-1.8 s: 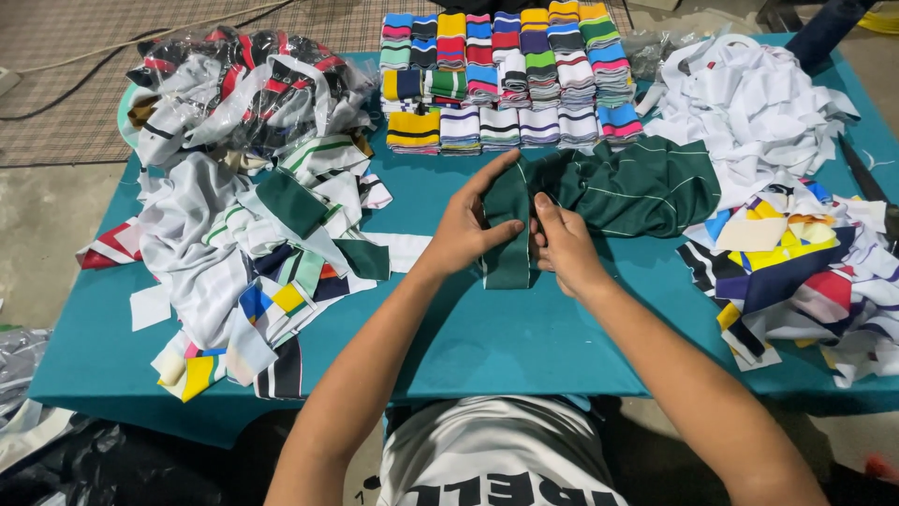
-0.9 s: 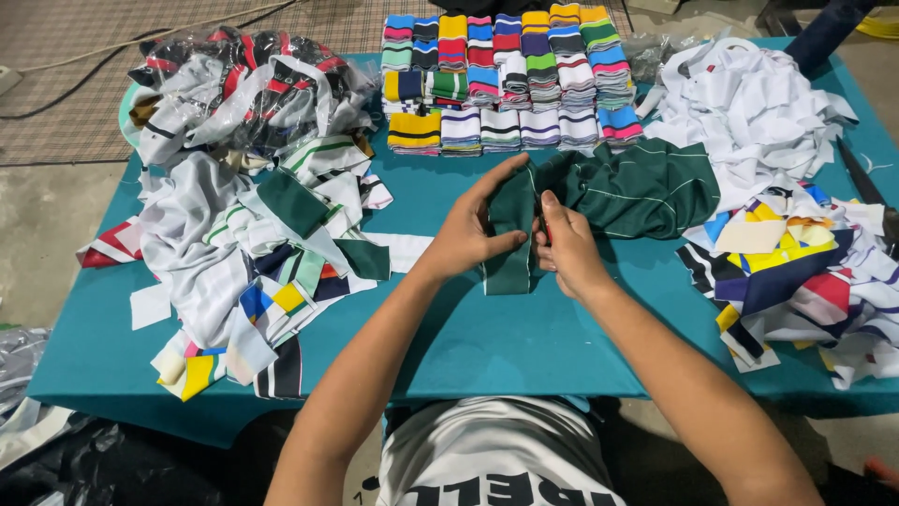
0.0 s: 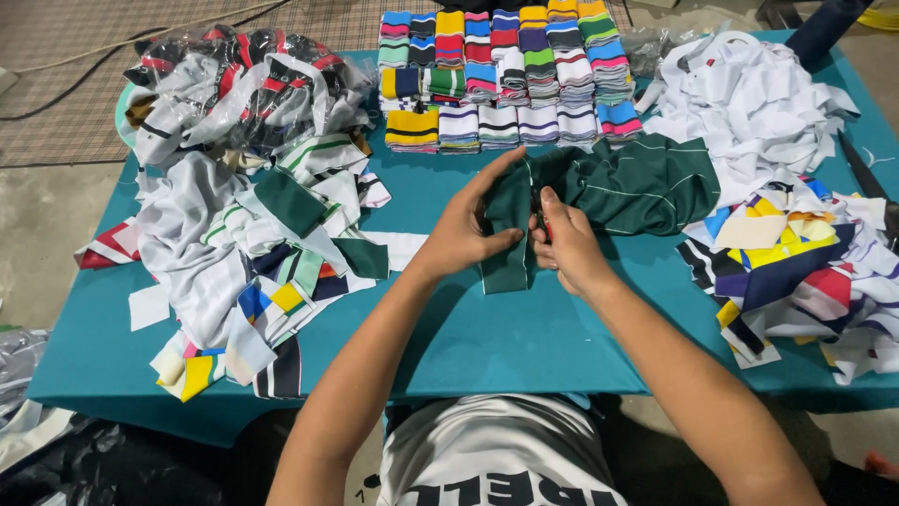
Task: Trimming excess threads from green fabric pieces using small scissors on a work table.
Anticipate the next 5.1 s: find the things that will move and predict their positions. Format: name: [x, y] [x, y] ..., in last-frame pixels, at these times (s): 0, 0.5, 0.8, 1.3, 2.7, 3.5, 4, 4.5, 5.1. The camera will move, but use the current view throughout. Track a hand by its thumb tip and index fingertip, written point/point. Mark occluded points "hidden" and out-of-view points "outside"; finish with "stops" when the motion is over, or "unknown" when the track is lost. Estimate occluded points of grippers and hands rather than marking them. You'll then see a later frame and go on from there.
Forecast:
left hand: [522, 231]/[520, 146] [511, 199]/[515, 158] [505, 198]/[513, 158] [508, 203]/[514, 168] [507, 200]/[518, 170] [505, 202]/[521, 176] [508, 206]/[523, 186] [494, 193]/[503, 169] [507, 215]/[505, 219]
right hand: [546, 187]/[529, 225] [542, 189]/[524, 229] [538, 191]/[521, 228] [537, 189]/[526, 229] [539, 190]/[530, 232] [545, 187]/[528, 228] [545, 184]/[530, 227] [559, 179]/[538, 218] [511, 221]/[526, 180]

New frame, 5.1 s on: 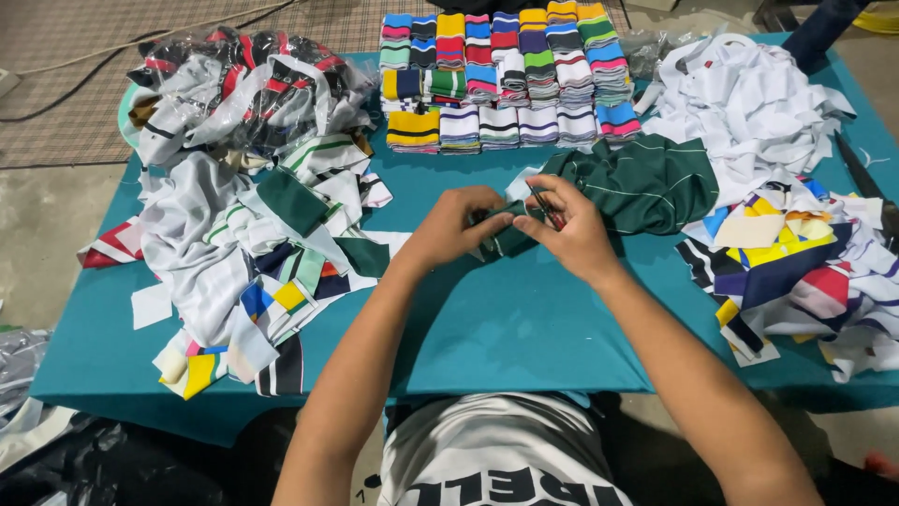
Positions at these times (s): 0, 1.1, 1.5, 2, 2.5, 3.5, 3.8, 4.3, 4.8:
large green pinstriped fabric: [638, 186] [638, 186] [638, 186] [638, 186] [638, 186] [618, 182] [574, 205] [571, 215] [537, 205]
green fabric strip: [506, 236] [535, 204] [551, 199] [530, 162] [310, 112] [333, 172] stops
small red-handled thread snips: [546, 209] [599, 185] [664, 151] [685, 154] [651, 156] [598, 182] [607, 179] [616, 191] [638, 181]
left hand: [510, 214]/[508, 219] [489, 211]/[488, 201] [490, 199]/[482, 181] [464, 180]/[464, 183] [327, 147]/[319, 130] [535, 223]/[520, 213] [489, 168]/[499, 165] [513, 191]/[516, 181] [436, 141]/[437, 122]
right hand: [514, 221]/[529, 180] [579, 170]/[574, 180] [646, 149]/[639, 153] [663, 144]/[664, 150] [623, 156]/[621, 154] [577, 172]/[581, 176] [575, 180]/[577, 185] [593, 196]/[603, 187] [610, 182]/[621, 180]

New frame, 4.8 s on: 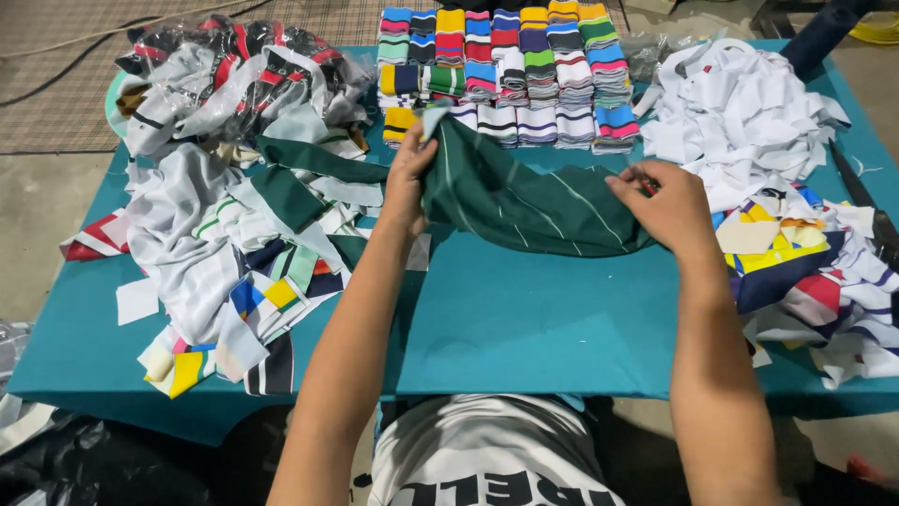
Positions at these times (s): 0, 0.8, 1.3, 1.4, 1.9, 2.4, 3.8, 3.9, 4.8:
large green pinstriped fabric: [541, 207] [562, 202] [569, 204] [563, 201] [560, 200] [543, 191] [565, 184] [568, 183] [565, 198]
small red-handled thread snips: [639, 183] [680, 163] [675, 159] [650, 177] [683, 155] [662, 170] [663, 165] [680, 171] [666, 172]
left hand: [435, 139]/[437, 119] [499, 223]/[495, 218] [541, 245]/[549, 202] [553, 263]/[560, 235] [562, 288]/[551, 262] [443, 165]/[441, 149] [480, 214]/[495, 189] [472, 201]/[490, 184] [484, 194]/[448, 211]
right hand: [610, 183]/[622, 182] [628, 168]/[655, 167] [641, 174]/[657, 145] [610, 192]/[639, 163] [656, 152]/[654, 157] [624, 172]/[631, 176] [641, 171]/[636, 166] [661, 158]/[657, 158] [638, 160]/[649, 170]

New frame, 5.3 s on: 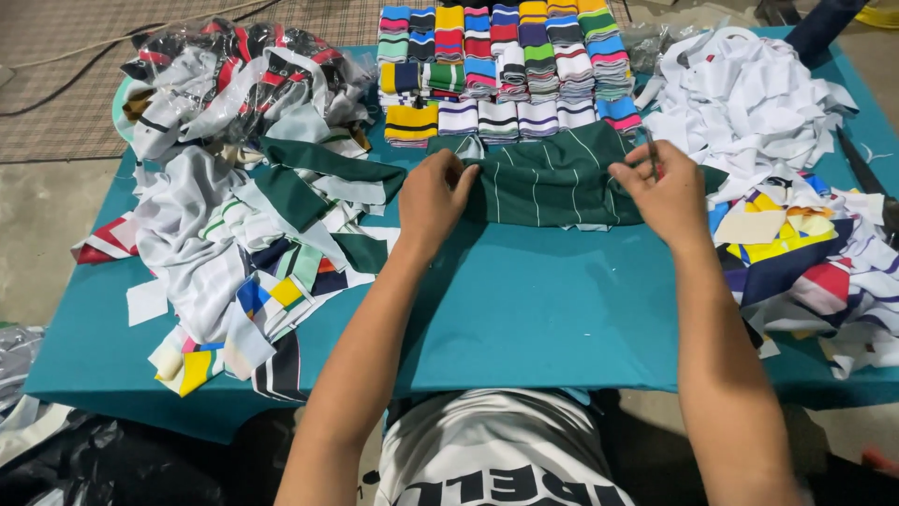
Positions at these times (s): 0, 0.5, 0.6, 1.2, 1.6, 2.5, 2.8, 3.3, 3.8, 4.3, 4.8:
large green pinstriped fabric: [551, 179] [545, 171] [552, 175] [555, 176] [543, 171] [566, 179] [559, 187] [560, 180] [554, 177] [558, 164] [564, 164]
small red-handled thread snips: [653, 159] [636, 163] [641, 160] [615, 186] [628, 174] [720, 150] [711, 146] [696, 141] [599, 191] [546, 220] [531, 223]
left hand: [474, 167]/[462, 176] [444, 137]/[457, 160] [442, 137]/[459, 161] [493, 176]/[481, 211] [461, 153]/[473, 163] [469, 170]/[470, 174] [487, 182]/[470, 206] [482, 168]/[486, 197] [488, 162]/[488, 183] [487, 167]/[480, 159] [513, 189]/[498, 172]
right hand: [615, 171]/[628, 166] [616, 164]/[606, 165] [619, 164]/[609, 166] [593, 193]/[589, 186] [603, 186]/[603, 180] [676, 162]/[725, 135] [661, 160]/[704, 153] [663, 164]/[707, 122] [586, 188]/[596, 177] [552, 182]/[526, 236] [535, 192]/[515, 242]

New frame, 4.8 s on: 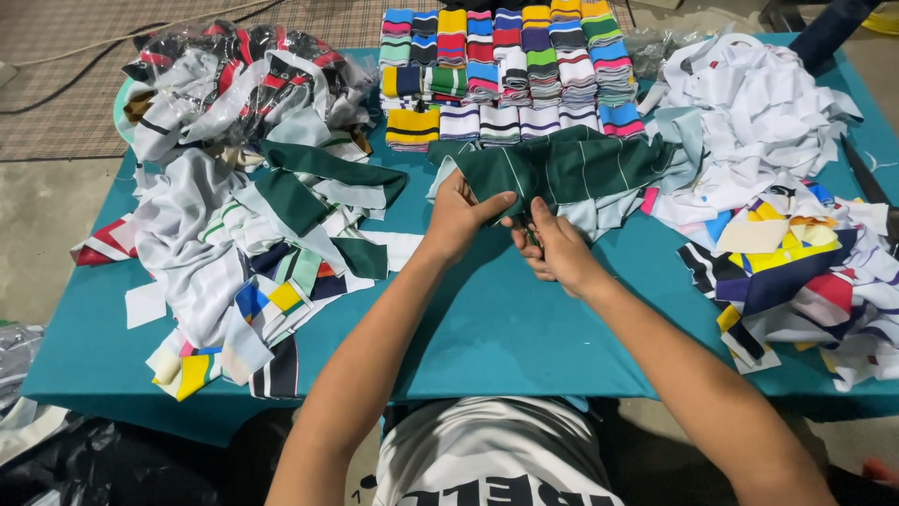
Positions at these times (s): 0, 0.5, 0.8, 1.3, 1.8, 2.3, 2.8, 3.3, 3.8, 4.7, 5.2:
left hand: [512, 193]/[498, 176] [516, 197]/[499, 168] [516, 199]/[499, 163] [515, 202]/[501, 166] [515, 204]/[502, 168] [516, 204]/[502, 169] [521, 207]/[509, 173] [524, 211]/[514, 175] [529, 215]/[518, 172] [534, 226]/[529, 178] [534, 226]/[530, 173]
right hand: [535, 197]/[515, 246] [538, 196]/[528, 243] [536, 195]/[528, 243] [534, 195]/[530, 244] [535, 195]/[532, 245] [535, 194]/[532, 244] [537, 194]/[533, 243] [541, 193]/[535, 240] stops

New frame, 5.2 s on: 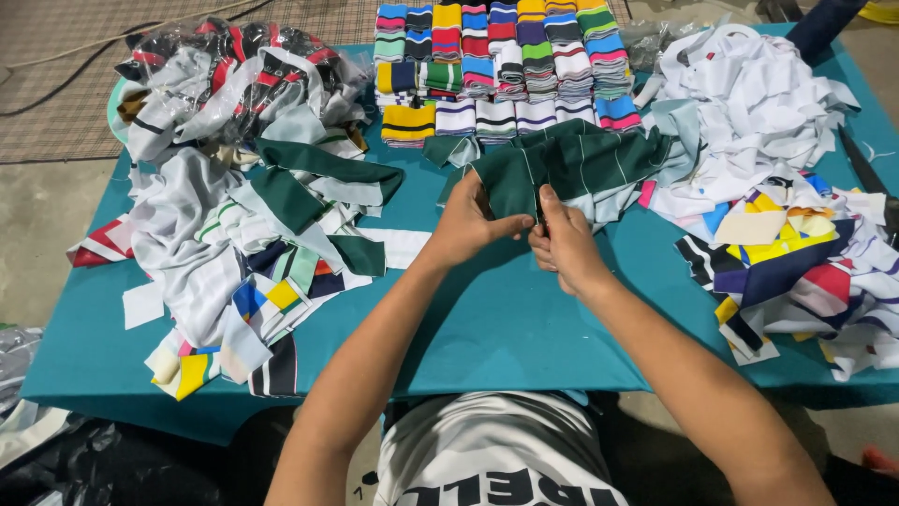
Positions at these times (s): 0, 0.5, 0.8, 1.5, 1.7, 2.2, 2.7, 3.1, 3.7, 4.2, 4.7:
large green pinstriped fabric: [566, 163] [565, 163] [567, 163] [568, 164] [567, 163] [567, 163] [551, 167] [546, 168] [541, 169] [549, 181] [559, 176]
small red-handled thread snips: [542, 216] [543, 215] [548, 216] [549, 217] [550, 216] [553, 214] [569, 202] [584, 186] [597, 167] [608, 195] [639, 146]
left hand: [531, 222]/[527, 170] [527, 227]/[524, 176] [514, 229]/[516, 184] [528, 238]/[531, 192] [536, 244]/[539, 193] [537, 248]/[542, 197] [467, 159]/[476, 190] [477, 169]/[480, 178] [467, 179]/[423, 136] [500, 192]/[521, 160] [487, 184]/[508, 160]
right hand: [546, 188]/[537, 232] [544, 186]/[539, 233] [548, 184]/[543, 236] [552, 185]/[543, 231] [553, 183]/[544, 231] [559, 181]/[545, 228] [533, 204]/[558, 167] [566, 186]/[569, 176] [575, 174]/[566, 173] [608, 145]/[583, 126] [617, 158]/[626, 139]

